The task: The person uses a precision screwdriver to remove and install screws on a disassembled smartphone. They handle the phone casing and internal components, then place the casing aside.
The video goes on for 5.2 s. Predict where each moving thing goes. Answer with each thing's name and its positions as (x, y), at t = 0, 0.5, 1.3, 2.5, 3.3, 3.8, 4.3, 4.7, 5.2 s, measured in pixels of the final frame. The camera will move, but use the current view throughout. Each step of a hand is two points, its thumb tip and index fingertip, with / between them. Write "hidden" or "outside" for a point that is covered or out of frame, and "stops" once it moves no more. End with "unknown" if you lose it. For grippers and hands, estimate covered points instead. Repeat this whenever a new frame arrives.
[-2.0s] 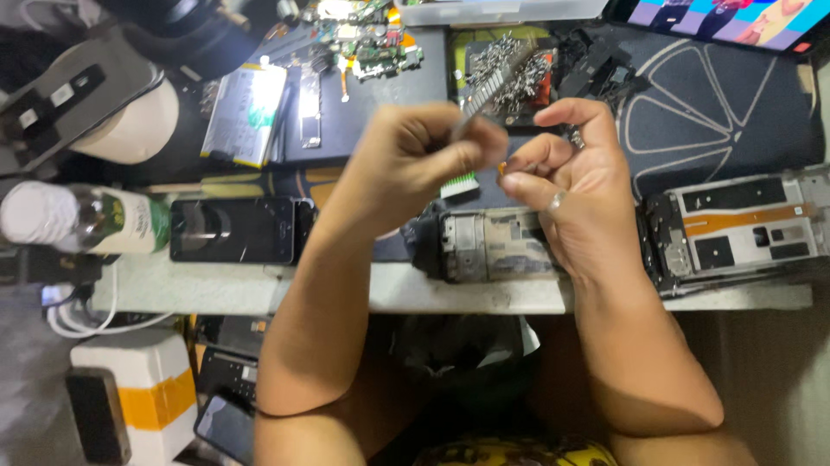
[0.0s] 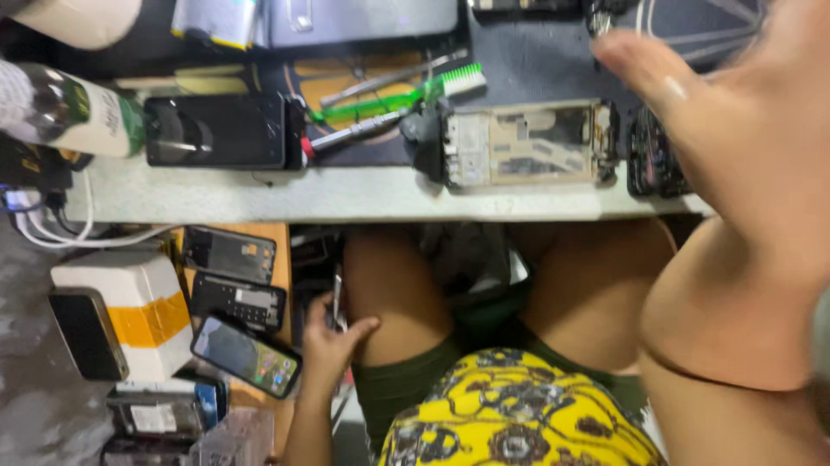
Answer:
metal precision screwdriver: (337, 298) (340, 291) (329, 298) (393, 229) (567, 233) (575, 231) (385, 116) (361, 92) (257, 279)
stripped phone frame with black screen: (525, 145) (525, 145) (558, 121) (667, 75) (606, 61) (619, 31) outside outside (460, 72)
left hand: (373, 317)/(344, 294) (382, 312)/(360, 308) (371, 319)/(348, 318) (442, 202)/(415, 216) (572, 156)/(587, 123) (574, 125)/(586, 99) (450, 60)/(436, 54) (430, 50)/(416, 38) (363, 155)/(336, 152)
right hand: (590, 130)/(641, 60) (435, 188)/(430, 122) (473, 175)/(493, 92) outside outside outside (549, 89)/(568, 78) (492, 145)/(520, 154) (594, 34)/(590, 85)

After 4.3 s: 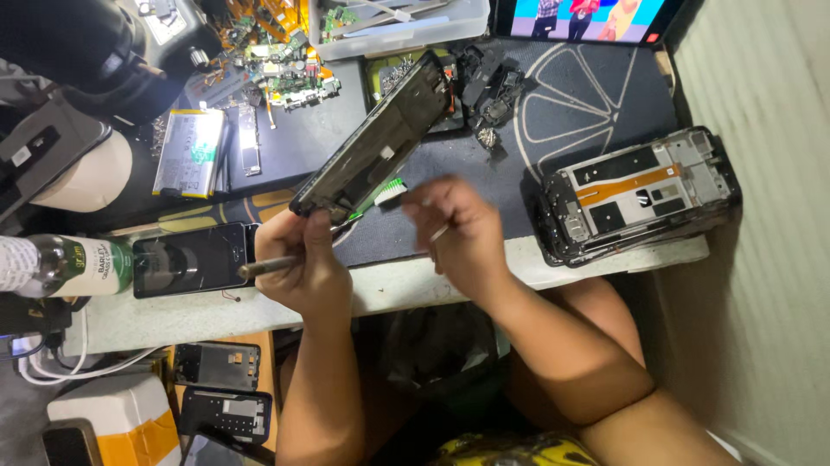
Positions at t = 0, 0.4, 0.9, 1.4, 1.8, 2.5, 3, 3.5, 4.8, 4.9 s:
metal precision screwdriver: (272, 265) (256, 249) (156, 426) (438, 332) (463, 312) (582, 217) (602, 172) (248, 161) (299, 252) (289, 242)
stripped phone frame with black screen: (373, 140) (354, 141) (312, 232) hidden hidden hidden hidden hidden hidden hidden
phone midframe with straight orange ribbon: (630, 189) (630, 189) (630, 189) (630, 189) (630, 189) (630, 189) (613, 176) (347, 117) (384, 240) (379, 241)
left hand: (319, 214)/(306, 213) (307, 207)/(293, 203) (249, 303)/(229, 304) (415, 351)/(412, 352) (439, 336)/(437, 336) (565, 254)/(531, 191) (577, 229)/(559, 160) (312, 219)/(319, 173) (280, 268)/(277, 253) (275, 257)/(272, 244)
right hand: (411, 213)/(424, 202) (368, 266)/(390, 270) (389, 194)/(407, 221) (381, 193)/(413, 227) (387, 214)/(417, 231) (354, 246)/(373, 223) (356, 250)/(373, 224) (413, 201)/(423, 180) (453, 191)/(482, 184) (452, 194)/(481, 187)

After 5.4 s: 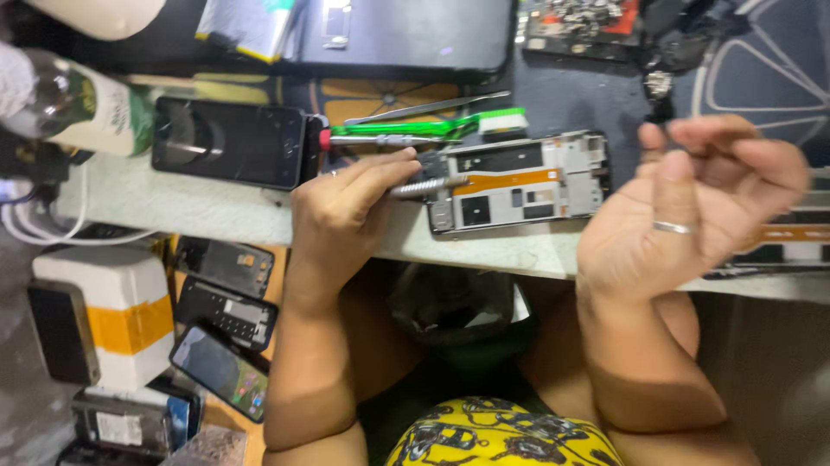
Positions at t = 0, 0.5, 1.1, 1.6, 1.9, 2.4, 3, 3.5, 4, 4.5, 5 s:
metal precision screwdriver: (421, 188) (438, 192) (434, 193) (435, 195) (435, 201) (427, 221) stops
phone midframe with straight orange ribbon: (516, 184) (519, 189) (510, 188) (507, 193) (508, 192) (510, 186) (501, 190) stops
left hand: (394, 179)/(412, 154) (451, 236)/(442, 137) (447, 226)/(440, 133) (448, 230)/(441, 134) (452, 228)/(438, 129) (427, 197)/(422, 145) stops
right hand: (674, 153)/(731, 154) (732, 147)/(714, 137) (568, 157)/(578, 119) (570, 148)/(582, 121) (579, 157)/(588, 122) (578, 188)/(597, 161) (558, 201)/(576, 186) (569, 201)/(559, 189) stops

